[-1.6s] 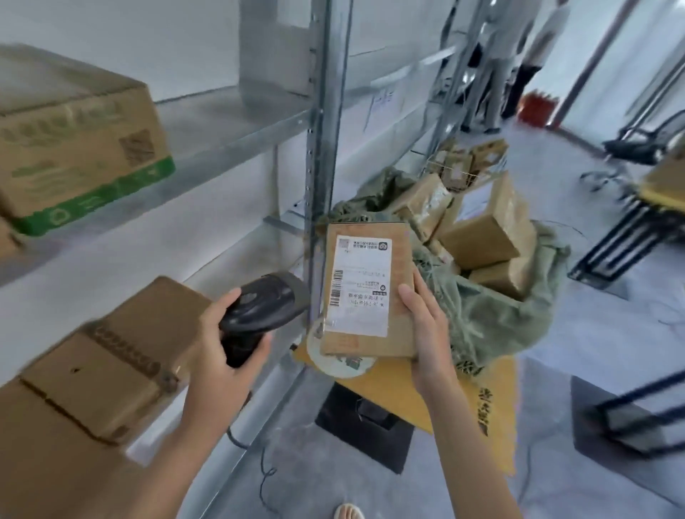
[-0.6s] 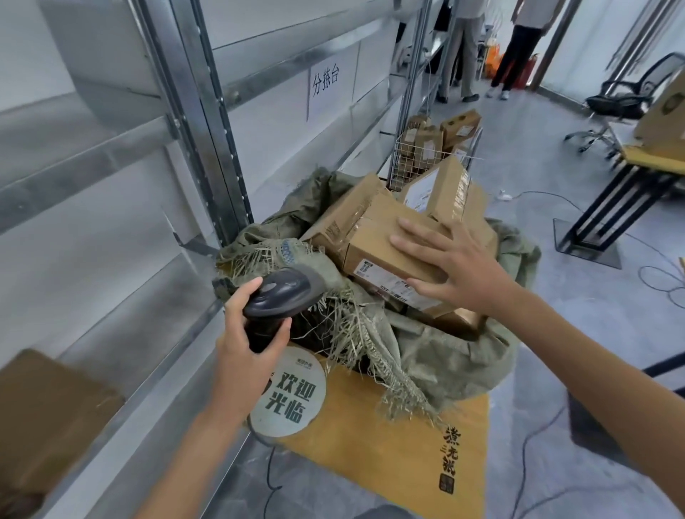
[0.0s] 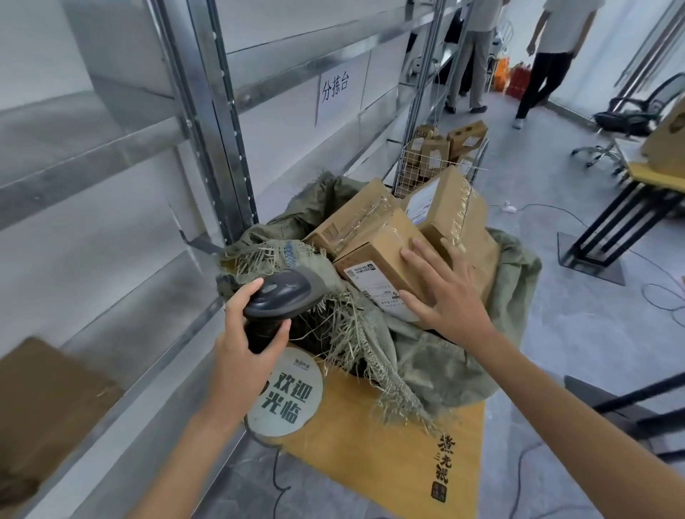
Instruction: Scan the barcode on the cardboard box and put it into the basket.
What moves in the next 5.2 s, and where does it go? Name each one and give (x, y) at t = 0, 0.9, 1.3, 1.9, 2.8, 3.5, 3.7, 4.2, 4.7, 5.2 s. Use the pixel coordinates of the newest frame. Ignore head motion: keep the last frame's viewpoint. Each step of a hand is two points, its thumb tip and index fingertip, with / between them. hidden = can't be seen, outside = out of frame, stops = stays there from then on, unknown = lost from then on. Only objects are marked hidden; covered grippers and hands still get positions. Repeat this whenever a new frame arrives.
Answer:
black barcode scanner: (280, 299) outside outside outside hidden hidden hidden hidden outside outside
left hand: (292, 330)/(264, 283) outside unknown
right hand: (401, 291)/(405, 250) outside outside outside outside outside outside outside outside outside

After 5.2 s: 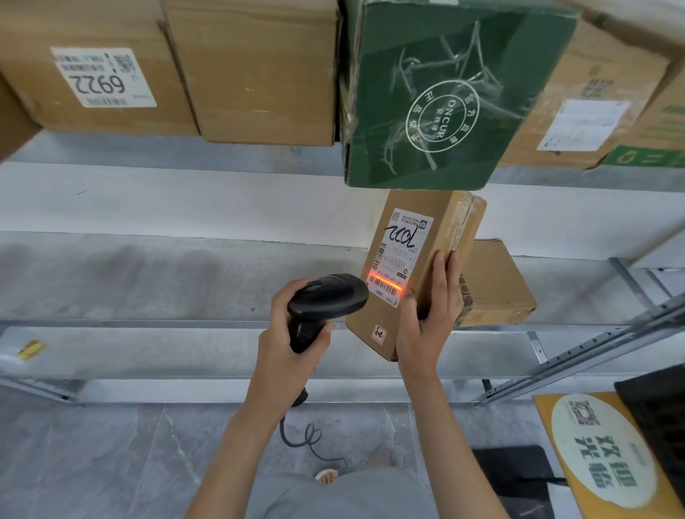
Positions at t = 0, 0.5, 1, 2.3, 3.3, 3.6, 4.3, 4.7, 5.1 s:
black barcode scanner: (324, 301) (326, 301) (380, 269) outside outside outside outside outside outside
long brown box marked 7022: (413, 272) (417, 270) (471, 291) hidden outside outside outside outside hidden
left hand: (326, 326)/(310, 282) (327, 326)/(311, 282) (377, 297)/(374, 250) outside outside outside outside outside outside
right hand: (410, 291)/(440, 254) (413, 288)/(445, 251) (484, 314)/(520, 276) unknown

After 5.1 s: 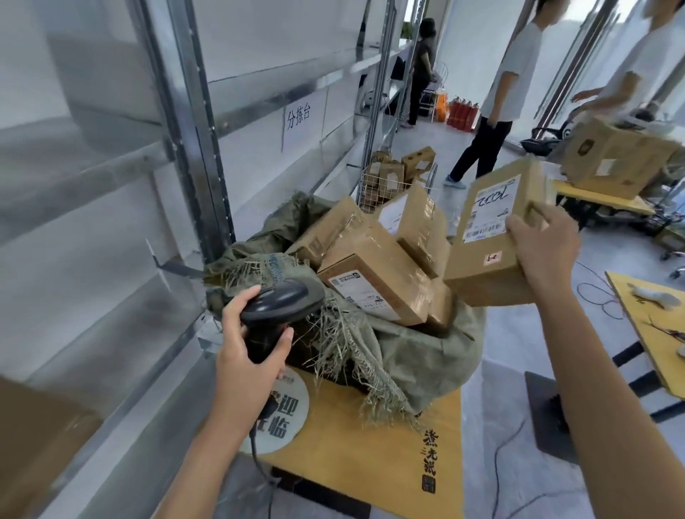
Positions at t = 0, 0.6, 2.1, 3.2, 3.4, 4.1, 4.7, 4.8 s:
black barcode scanner: (279, 307) (158, 273) (94, 312) outside outside hidden hidden hidden
long brown box marked 7022: (499, 233) (288, 185) (301, 213) stops
left hand: (289, 334)/(263, 288) (177, 305)/(134, 255) (118, 340)/(72, 299) unknown
right hand: (509, 216)/(529, 199) (289, 160)/(299, 161) (215, 213)/(232, 186) outside outside outside outside outside

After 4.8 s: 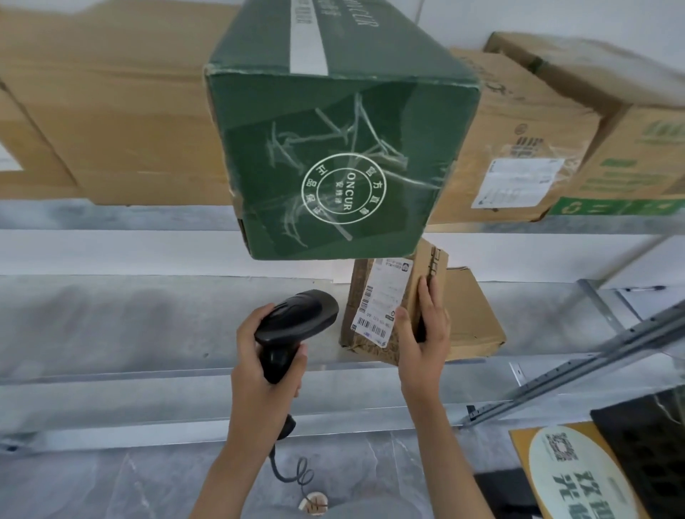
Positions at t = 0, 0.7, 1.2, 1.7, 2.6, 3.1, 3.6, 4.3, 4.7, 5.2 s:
black barcode scanner: (293, 323) (305, 324) (314, 339) (312, 339) (493, 329) outside outside outside outside (591, 305)
patterned brown box with printed tape: (393, 300) (378, 315) (381, 318) (382, 318) (564, 382) outside outside outside outside outside
left hand: (299, 351)/(278, 312) (283, 354)/(305, 306) (284, 361)/(314, 320) (283, 351)/(312, 318) (473, 361)/(507, 305) outside outside outside outside (588, 329)/(590, 275)
right hand: (403, 309)/(426, 278) (394, 316)/(401, 278) (397, 320)/(405, 282) (400, 322)/(406, 282) (633, 403)/(659, 369) outside outside outside outside (597, 278)/(615, 261)

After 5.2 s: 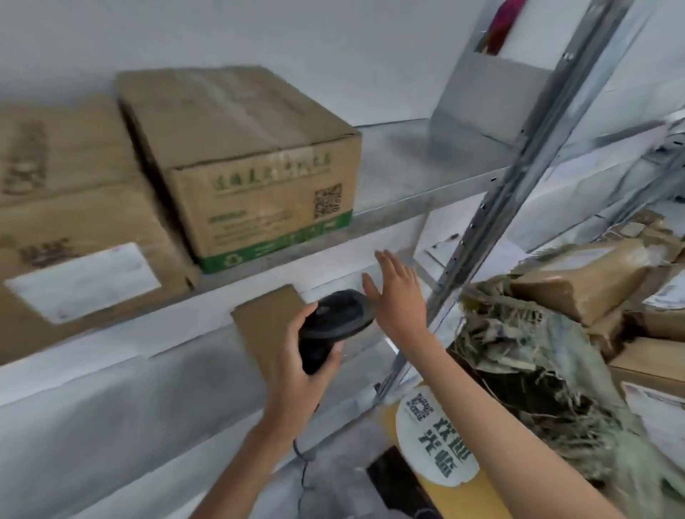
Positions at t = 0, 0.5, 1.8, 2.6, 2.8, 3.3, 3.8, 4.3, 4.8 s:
black barcode scanner: (333, 321) (154, 416) (89, 430) (40, 474) (39, 473) (35, 473) (81, 425) (319, 333) (558, 361)
small brown box with blue-marked label and black handwriting: (268, 326) (281, 337) (277, 350) (187, 388) (167, 400) (157, 405) (206, 392) (438, 387) outside
left hand: (343, 340)/(318, 297) (171, 441)/(121, 413) (116, 453)/(53, 427) (72, 496)/outside (73, 490)/outside (72, 489)/outside (110, 448)/(39, 427) (322, 360)/(302, 322) (549, 389)/(557, 343)
right hand: (365, 273)/(378, 249) (244, 358)/(281, 310) (263, 330)/(280, 302) (206, 380)/(235, 337) (185, 397)/(209, 347) (181, 398)/(195, 351) (234, 382)/(262, 338) (479, 392)/(514, 358) outside

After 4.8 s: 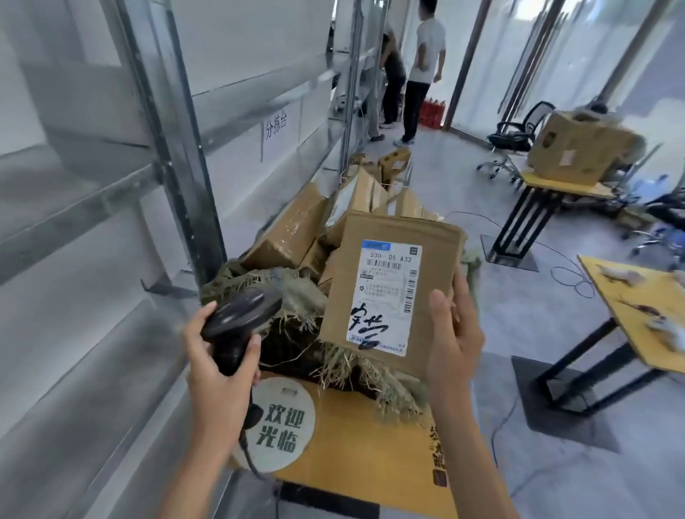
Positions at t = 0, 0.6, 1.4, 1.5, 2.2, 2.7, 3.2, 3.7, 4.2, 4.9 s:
black barcode scanner: (241, 317) (299, 299) (318, 312) (315, 314) (285, 307) (45, 439) hidden hidden hidden hidden
small brown box with blue-marked label and black handwriting: (391, 292) (486, 274) (455, 274) (455, 274) (473, 269) hidden hidden hidden hidden hidden
left hand: (257, 340)/(221, 306) (306, 322)/(281, 285) (324, 334)/(304, 298) (320, 334)/(300, 299) (295, 332)/(268, 293) (88, 458)/outside unknown
right hand: (437, 292)/(458, 261) (505, 247)/(506, 237) (436, 244)/(444, 239) (436, 239)/(440, 232) (391, 231)/(410, 201) (117, 351)/(125, 297) outside unknown

